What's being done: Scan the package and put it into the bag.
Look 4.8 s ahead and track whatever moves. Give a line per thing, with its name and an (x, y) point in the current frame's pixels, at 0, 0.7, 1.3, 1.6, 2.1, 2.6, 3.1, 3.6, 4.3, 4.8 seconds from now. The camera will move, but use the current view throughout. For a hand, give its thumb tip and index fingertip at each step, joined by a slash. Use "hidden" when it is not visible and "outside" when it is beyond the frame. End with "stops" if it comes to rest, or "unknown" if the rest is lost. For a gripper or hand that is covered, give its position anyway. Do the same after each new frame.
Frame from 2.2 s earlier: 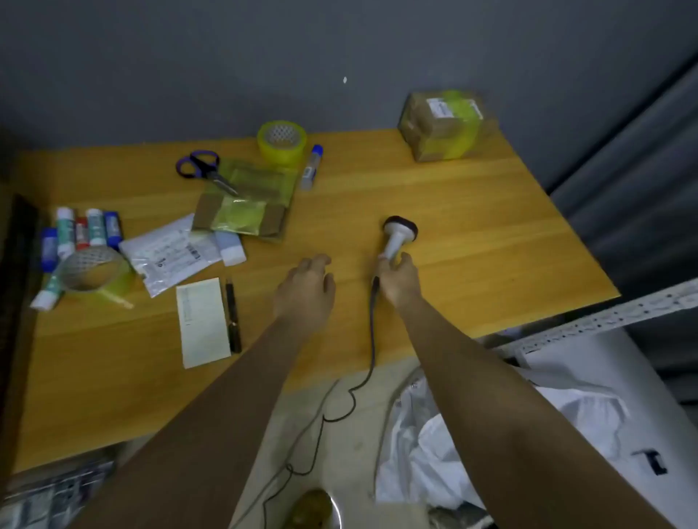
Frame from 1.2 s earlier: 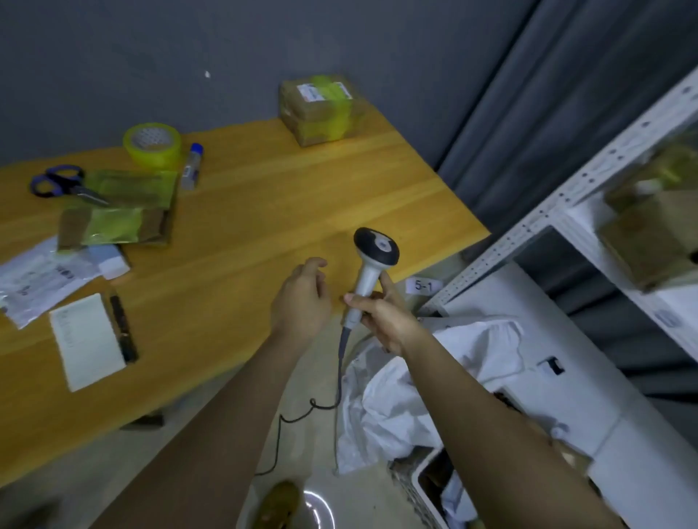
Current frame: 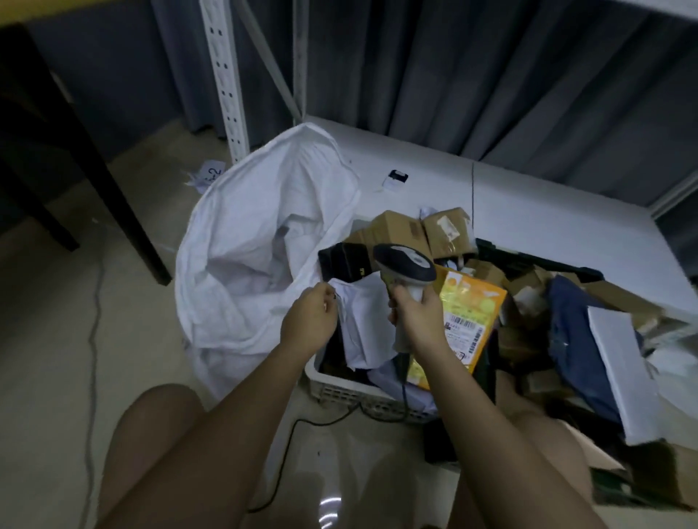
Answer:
barcode scanner: (407, 284) (532, 350) (512, 296) (489, 260) (393, 276) (357, 347) (398, 356) (370, 288) (352, 244) (418, 282)
orange and yellow box: (460, 325) (486, 362) (475, 312) (467, 303) (282, 471) (241, 386) (297, 363) (153, 304) (272, 235) (279, 280)
left hand: (330, 298)/(333, 299) (446, 329)/(418, 303) (434, 310)/(412, 286) (413, 286)/(379, 258) (281, 340)/(230, 299) (253, 319)/(196, 286) (286, 309)/(239, 277) (206, 277)/(129, 257) (285, 251)/(274, 237) (348, 288)/(335, 279)
right hand: (394, 288)/(395, 292) (511, 346)/(531, 341) (498, 289)/(509, 290) (470, 260)/(464, 258) (369, 283)/(363, 278) (326, 356)/(340, 373) (364, 365)/(389, 395) (344, 289)/(347, 296) (335, 244)/(339, 249) (399, 284)/(403, 288)

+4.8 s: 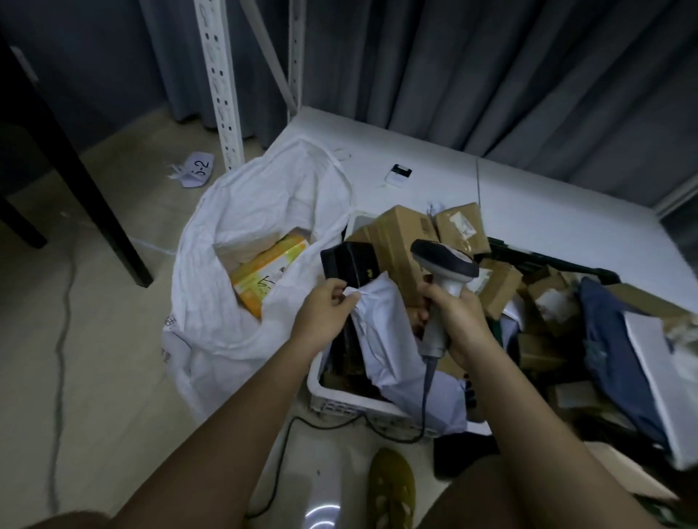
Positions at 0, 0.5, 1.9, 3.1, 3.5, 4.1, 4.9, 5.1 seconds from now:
barcode scanner: (444, 284) (483, 315) (341, 277) (345, 334) (360, 287) (338, 249) (318, 273) (320, 273)
grey mailer labelled 010: (382, 330) (391, 308) (275, 327) (263, 305) (251, 288) (267, 276) (203, 372) (203, 372)
white woven sack: (256, 273) (256, 273) (256, 273) (256, 273) (256, 273) (256, 273) (264, 302) (259, 297)
left hand: (359, 292)/(341, 281) (390, 301)/(376, 294) (241, 300)/(229, 279) (220, 279)/(216, 290) (204, 263)/(198, 277) (250, 263)/(251, 255) (217, 317)/(184, 312) (192, 304)/(173, 298)
right hand: (420, 286)/(426, 291) (448, 312)/(459, 318) (307, 295)/(320, 277) (326, 354)/(342, 363) (337, 295)/(345, 300) (317, 255)/(322, 256) (300, 284)/(307, 275) (301, 285)/(309, 275)

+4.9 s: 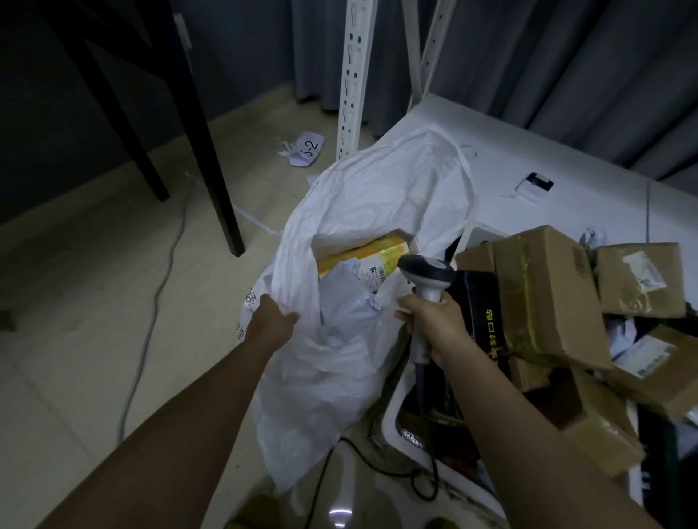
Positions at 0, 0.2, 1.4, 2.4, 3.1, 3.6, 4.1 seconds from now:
barcode scanner: (425, 292) (428, 293) (419, 320) (343, 345) (523, 504) outside outside
grey mailer labelled 231: (532, 507) (532, 507) (532, 507) (532, 507) (532, 507) (573, 515) (625, 501)
white woven sack: (349, 305) (340, 307) (332, 324) (264, 406) (306, 376) (283, 456) (283, 456)
left hand: (298, 311)/(267, 296) (277, 293)/(260, 281) (292, 433)/(299, 404) (183, 441)/(215, 407) (347, 482)/(353, 432) outside/(556, 486) (634, 457)/(607, 416)
right hand: (399, 300)/(410, 292) (401, 302)/(412, 291) (392, 333)/(402, 319) (315, 385)/(332, 349) (479, 508)/(491, 483) outside outside

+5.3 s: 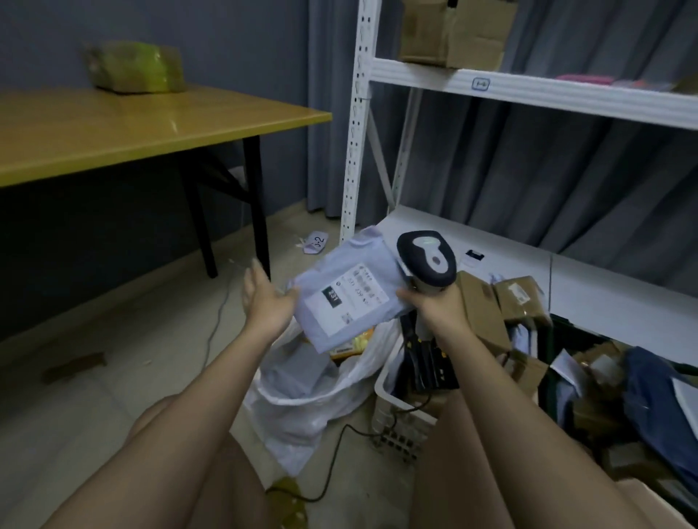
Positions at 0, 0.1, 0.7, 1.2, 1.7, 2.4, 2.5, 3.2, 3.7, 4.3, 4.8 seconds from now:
barcode scanner: (428, 273) (419, 275) (416, 298) (410, 310) (405, 305) (473, 321) (486, 327) (486, 337) (491, 338) (435, 306) (420, 302)
grey mailer labelled 231: (349, 290) (349, 309) (349, 293) (350, 292) (333, 295) (347, 321) (349, 325) (360, 346) hidden hidden hidden
black box with yellow print: (428, 358) (428, 358) (428, 358) (428, 358) (428, 358) (428, 358) (428, 358) (434, 343) (427, 323) (387, 304) (371, 299)
left hand: (295, 284)/(259, 258) (323, 287)/(299, 249) (339, 289)/(329, 277) (339, 289)/(329, 277) (323, 292)/(315, 282) (380, 321)/(376, 310) (400, 322)/(393, 311) (440, 344)/(406, 316) (419, 318)/(412, 305) (376, 289)/(382, 304) (355, 299)/(361, 300)
right hand: (398, 292)/(410, 274) (399, 299)/(404, 276) (401, 308)/(407, 311) (390, 328)/(402, 335) (382, 319)/(389, 319) (453, 326)/(461, 331) (464, 330)/(472, 338) (467, 338)/(471, 341) (471, 338)/(476, 338) (406, 314)/(414, 308) (392, 304)/(397, 300)

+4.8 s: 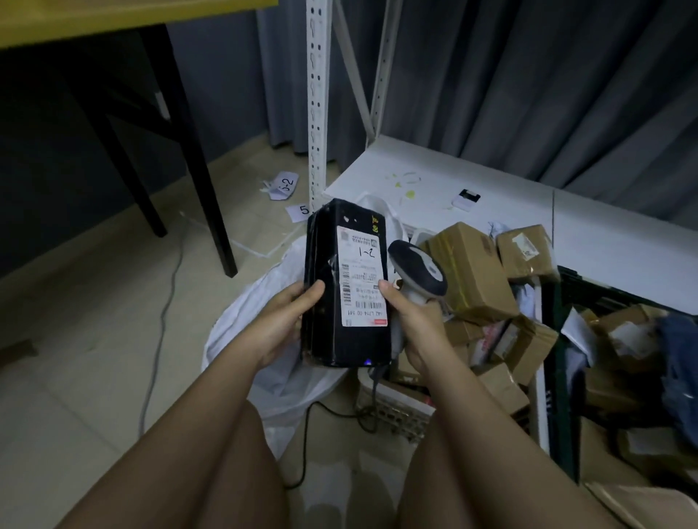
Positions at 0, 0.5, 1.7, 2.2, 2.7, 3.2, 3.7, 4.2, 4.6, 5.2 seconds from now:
barcode scanner: (416, 281) (407, 282) (403, 314) (401, 293) (397, 294) (394, 288) (416, 294) (398, 317) (395, 318) (418, 284)
black box with yellow print: (348, 284) (348, 291) (372, 354) (361, 327) (346, 321) (337, 308) (325, 295) (314, 293) (312, 293) (296, 262)
left hand: (326, 285)/(335, 282) (340, 336)/(319, 277) (358, 320)/(323, 309) (341, 306)/(324, 267) (344, 329)/(288, 264) (329, 316)/(280, 270) (321, 311)/(289, 280) (313, 308)/(277, 273) (313, 307)/(276, 272) (308, 279)/(261, 237)
right hand: (378, 287)/(383, 279) (374, 295)/(383, 282) (382, 340)/(392, 322) (378, 316)/(386, 300) (368, 304)/(378, 298) (374, 288)/(381, 287) (393, 299)/(397, 299) (371, 340)/(396, 348) (370, 341)/(395, 349) (389, 295)/(400, 302)

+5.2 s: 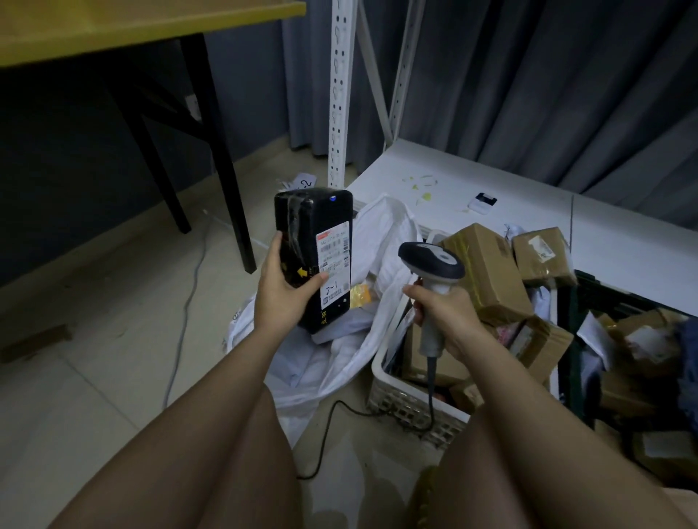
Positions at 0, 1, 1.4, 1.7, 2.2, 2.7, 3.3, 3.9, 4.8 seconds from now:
barcode scanner: (433, 278) (394, 276) (392, 282) (405, 255) (422, 240) (468, 278) (597, 319) (566, 299) (504, 252)
black box with yellow print: (316, 256) (338, 309) stops
large brown cardboard box: (489, 273) (489, 273) (489, 273) (489, 273) (489, 273) (489, 273) (488, 273) (470, 264) (366, 205)
white woven sack: (327, 333) (332, 318) (329, 328) (318, 313) (308, 300) (318, 310) (279, 285) stops
left hand: (328, 271)/(285, 230) (302, 285)/(276, 271) (299, 276)/(288, 279) (264, 222)/(267, 224) (198, 201)/(198, 199) (276, 247)/(273, 208) (500, 277)/(484, 259) (506, 262)/(455, 243) (328, 290)/(361, 209)
right hand: (405, 288)/(416, 294) (374, 289)/(386, 286) (390, 299)/(400, 292) (386, 272)/(399, 264) (395, 260)/(412, 248) (437, 288)/(446, 297) (563, 321)/(571, 319) (541, 300)/(546, 300) (483, 185)/(478, 229)

